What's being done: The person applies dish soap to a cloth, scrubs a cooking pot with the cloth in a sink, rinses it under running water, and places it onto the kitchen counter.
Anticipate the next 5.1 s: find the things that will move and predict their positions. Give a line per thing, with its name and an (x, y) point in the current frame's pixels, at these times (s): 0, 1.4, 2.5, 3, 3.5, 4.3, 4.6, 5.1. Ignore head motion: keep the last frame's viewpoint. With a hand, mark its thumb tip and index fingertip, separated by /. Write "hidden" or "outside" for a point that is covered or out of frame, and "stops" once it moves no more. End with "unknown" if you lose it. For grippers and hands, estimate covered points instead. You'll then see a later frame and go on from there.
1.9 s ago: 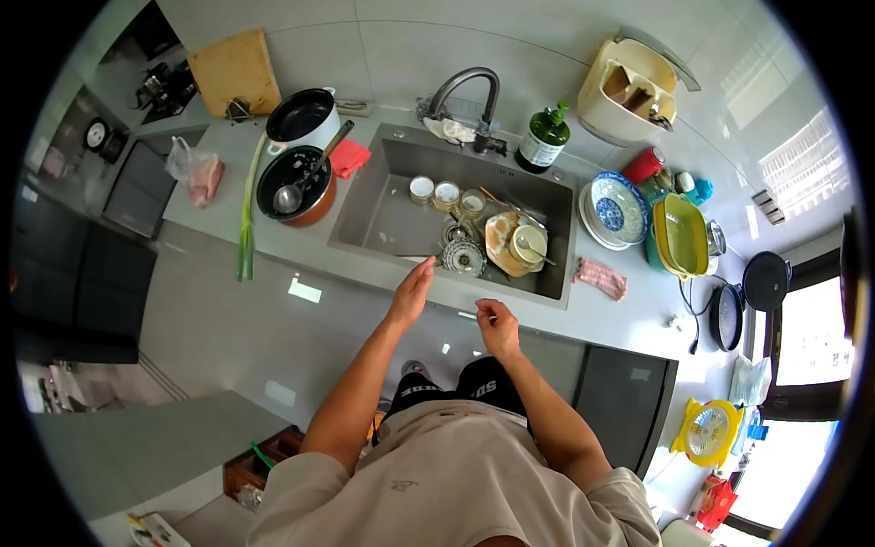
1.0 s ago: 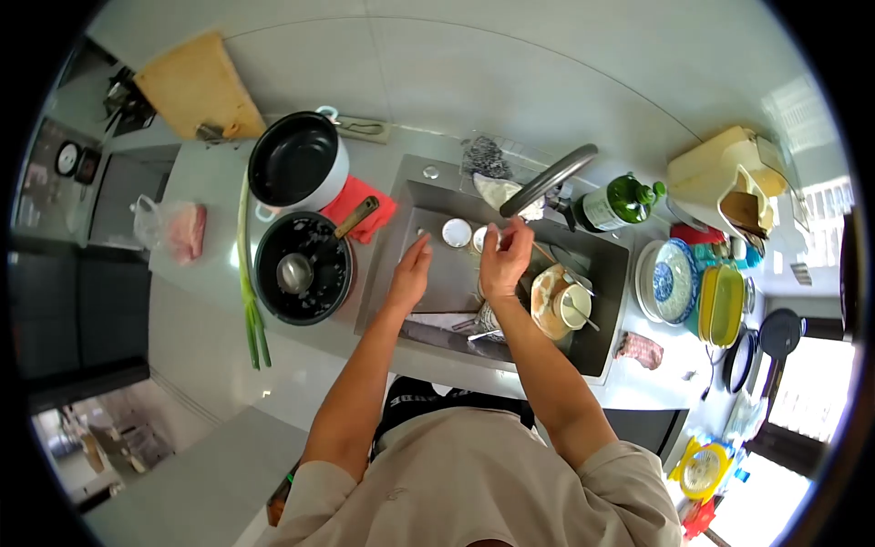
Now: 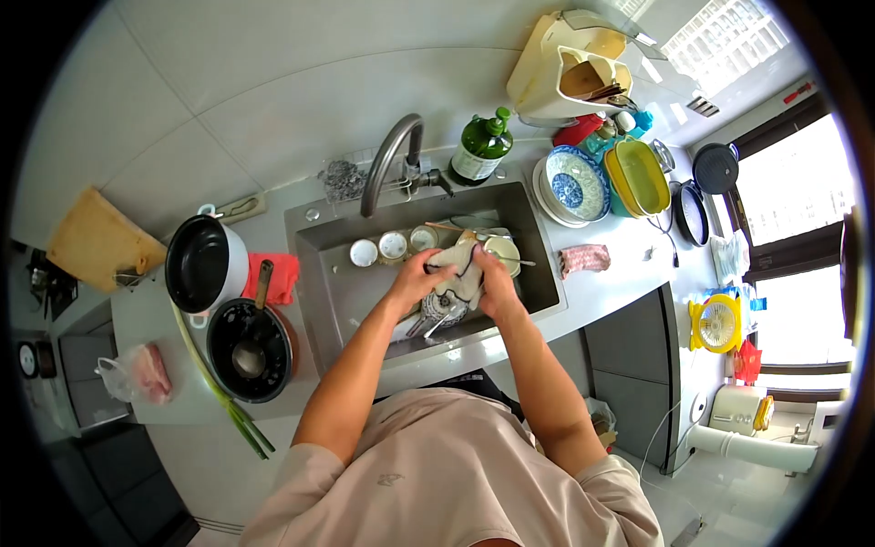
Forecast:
white dishcloth: (458, 269) (492, 159) (424, 286) (363, 297) (296, 321) (432, 286) (440, 293) (442, 273)
black pot with orange exterior: (252, 350) (252, 350) (252, 350) (252, 350) (257, 349) (388, 300) stops
metal ladle with wooden handle: (256, 325) (256, 325) (256, 325) (256, 325) (259, 327) (401, 286) stops
left hand: (455, 265)/(451, 262) (490, 129)/(502, 135) (410, 290)/(414, 280) (334, 314)/(328, 298) (229, 378)/(213, 379) (349, 311)/(340, 302) (356, 313)/(346, 299) (407, 284)/(414, 287)
right hand: (476, 247)/(466, 249) (529, 133)/(512, 110) (438, 271)/(434, 267) (359, 290)/(354, 274) (277, 342)/(286, 320) (422, 293)/(432, 278) (431, 297)/(436, 281) (429, 279)/(427, 266)

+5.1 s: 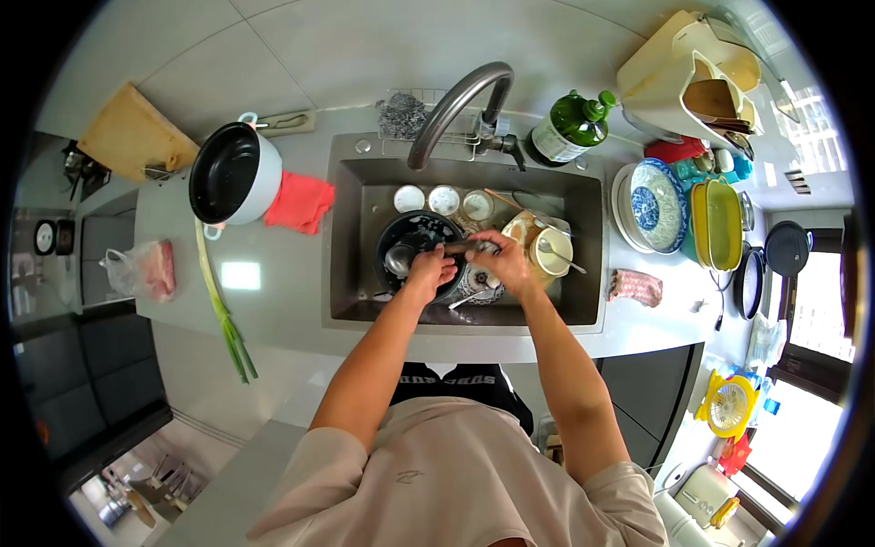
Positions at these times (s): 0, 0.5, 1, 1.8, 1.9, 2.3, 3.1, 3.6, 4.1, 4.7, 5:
white dishcloth: (485, 250) (482, 233) (506, 194) (434, 244) (435, 246) (394, 234) (415, 239) (429, 233) (416, 232) (507, 210) (494, 215)
metal ladle with wooden handle: (440, 250) (419, 275) (410, 280) (397, 271) (384, 272) (365, 281) (401, 267) (396, 278) (387, 281) (453, 231) (441, 241)
left hand: (443, 248)/(451, 254) (427, 274)/(421, 272) (439, 189)/(442, 183) (408, 284)/(404, 278) (396, 290)/(392, 278) (370, 291)/(369, 293) (400, 269)/(402, 270) (392, 296)/(397, 295) (386, 286)/(389, 292) (445, 239)/(431, 245) (431, 258)/(418, 267)
right hand: (468, 254)/(471, 239) (477, 238)/(479, 209) (504, 185)/(521, 157) (444, 237)/(442, 224) (447, 243)/(442, 229) (405, 236)/(385, 219) (420, 225)/(411, 230) (434, 221)/(465, 229) (413, 243)/(420, 231) (510, 185)/(540, 164) (523, 202)/(527, 183)

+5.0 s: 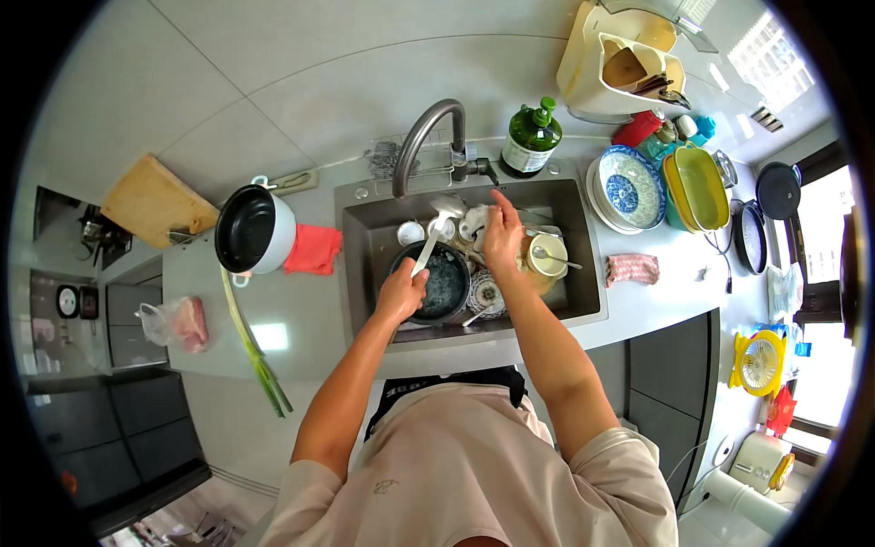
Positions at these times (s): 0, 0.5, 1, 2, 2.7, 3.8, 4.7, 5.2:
white dishcloth: (474, 226) (433, 230) (451, 225) (479, 228) (414, 269) (420, 268) (439, 259) (462, 230)
metal ladle with wooden handle: (428, 249) (420, 271) (423, 271) (421, 275) (401, 291) (437, 255) (417, 290) (429, 289)
left hand: (428, 271)/(419, 281) (406, 300)/(394, 303) (415, 292)/(405, 295) (414, 294)/(401, 299) (401, 294)/(409, 289) (417, 305)/(406, 306) (400, 319)/(387, 321) (396, 332)/(384, 330)
right hand: (496, 208)/(497, 192) (435, 219)/(435, 218) (450, 212)/(455, 210) (499, 210)/(489, 212) (415, 274)/(414, 265) (427, 255)/(437, 249) (456, 253)/(452, 256) (462, 203)/(463, 204)

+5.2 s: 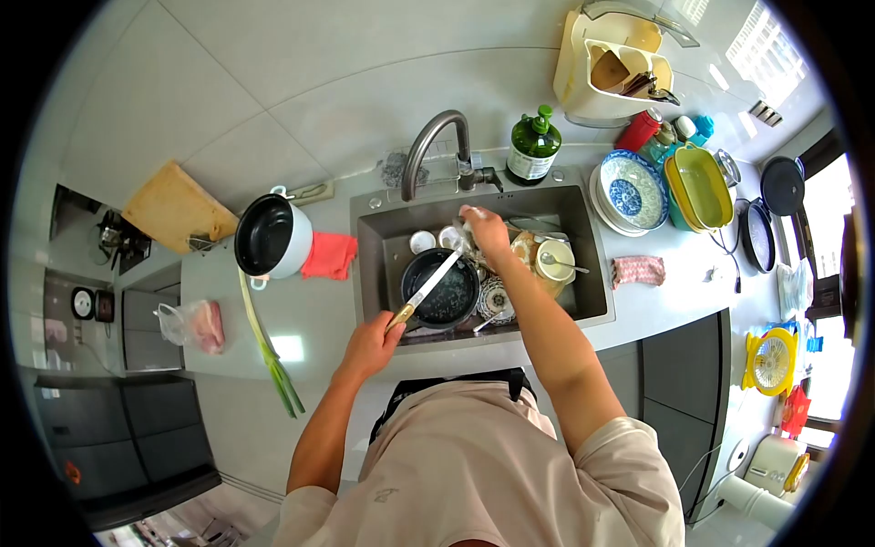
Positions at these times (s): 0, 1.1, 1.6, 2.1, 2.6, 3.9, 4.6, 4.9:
white dishcloth: (468, 232) (489, 244) (434, 254) (463, 246) (475, 232) (427, 258) (467, 297) (483, 296)
metal ladle with wooden handle: (433, 280) (437, 298) (433, 258) (423, 271) (431, 277) (419, 285) (487, 284) (497, 283)
left hand: (405, 326)/(394, 325) (398, 339)/(392, 337) (415, 300)/(406, 304) (412, 318)/(404, 311) (412, 313)/(424, 319) (399, 317)/(406, 330) (463, 308)/(465, 330) (438, 293)/(435, 293)
right hand: (467, 206)/(468, 208) (478, 217)/(466, 227) (455, 220)/(441, 231) (484, 215)/(478, 218) (472, 230)/(487, 218) (438, 277)/(422, 265) (471, 281)/(476, 280) (483, 283)/(494, 279)

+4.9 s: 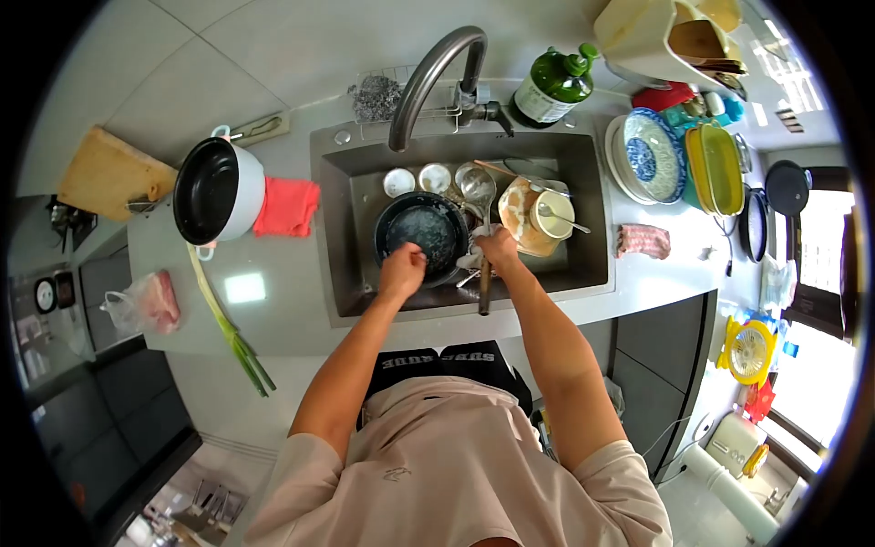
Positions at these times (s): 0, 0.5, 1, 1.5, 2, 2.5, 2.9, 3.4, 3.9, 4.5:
white dishcloth: (473, 253) (503, 218) (431, 232) (342, 251) (254, 274) (293, 233) (278, 242) (239, 246) (270, 236) (315, 252)
black pot with orange exterior: (421, 238) (425, 238) (421, 255) (348, 273) (305, 278) (295, 280) (277, 278) stops
metal ladle with wooden handle: (487, 235) (483, 212) stops
left hand: (422, 253)/(418, 252) (395, 261)/(392, 254) (381, 274)/(383, 268) (308, 309)/(309, 298) (273, 314)/(275, 304) (262, 311)/(264, 300) (250, 308)/(251, 307) (223, 261)/(225, 256) (224, 268)/(227, 258) (228, 274)/(228, 266)
right hand: (475, 239)/(485, 232) (495, 223)/(504, 210) (397, 275)/(380, 267) (355, 297)/(339, 291) (274, 297)/(253, 275) (301, 238)/(299, 219) (285, 255)/(284, 228) (252, 253)/(237, 234) (275, 247)/(275, 225) (319, 258)/(328, 241)

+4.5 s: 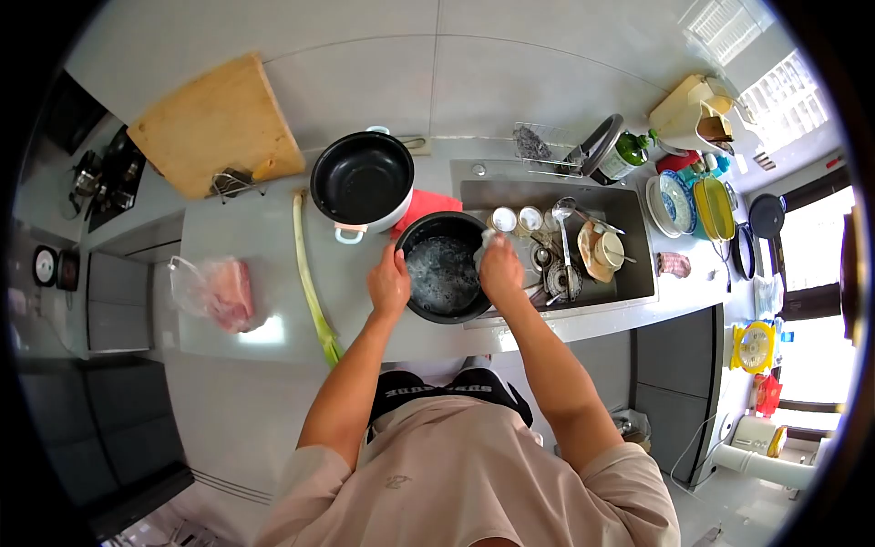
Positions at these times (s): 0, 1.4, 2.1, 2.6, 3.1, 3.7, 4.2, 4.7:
white dishcloth: (485, 248) (500, 260) (471, 232) (448, 221) (504, 258) (497, 255) (455, 224) (473, 222)
black pot with orange exterior: (444, 267) (455, 272) (460, 273) (462, 274) (465, 275) (454, 269) stops
left hand: (403, 251)/(399, 245) (416, 239)/(414, 233) (421, 246)/(416, 231) (421, 247)/(418, 229) (421, 270)/(411, 261) (411, 243)/(406, 228) (412, 245)/(408, 229) (411, 253)/(410, 226)
right hand: (491, 252)/(497, 240) (502, 273)/(509, 265) (486, 238)/(491, 223) (461, 226)/(464, 210) (510, 264)/(518, 252) (500, 270)/(511, 267) (471, 225)/(473, 211) (478, 232)/(485, 214)

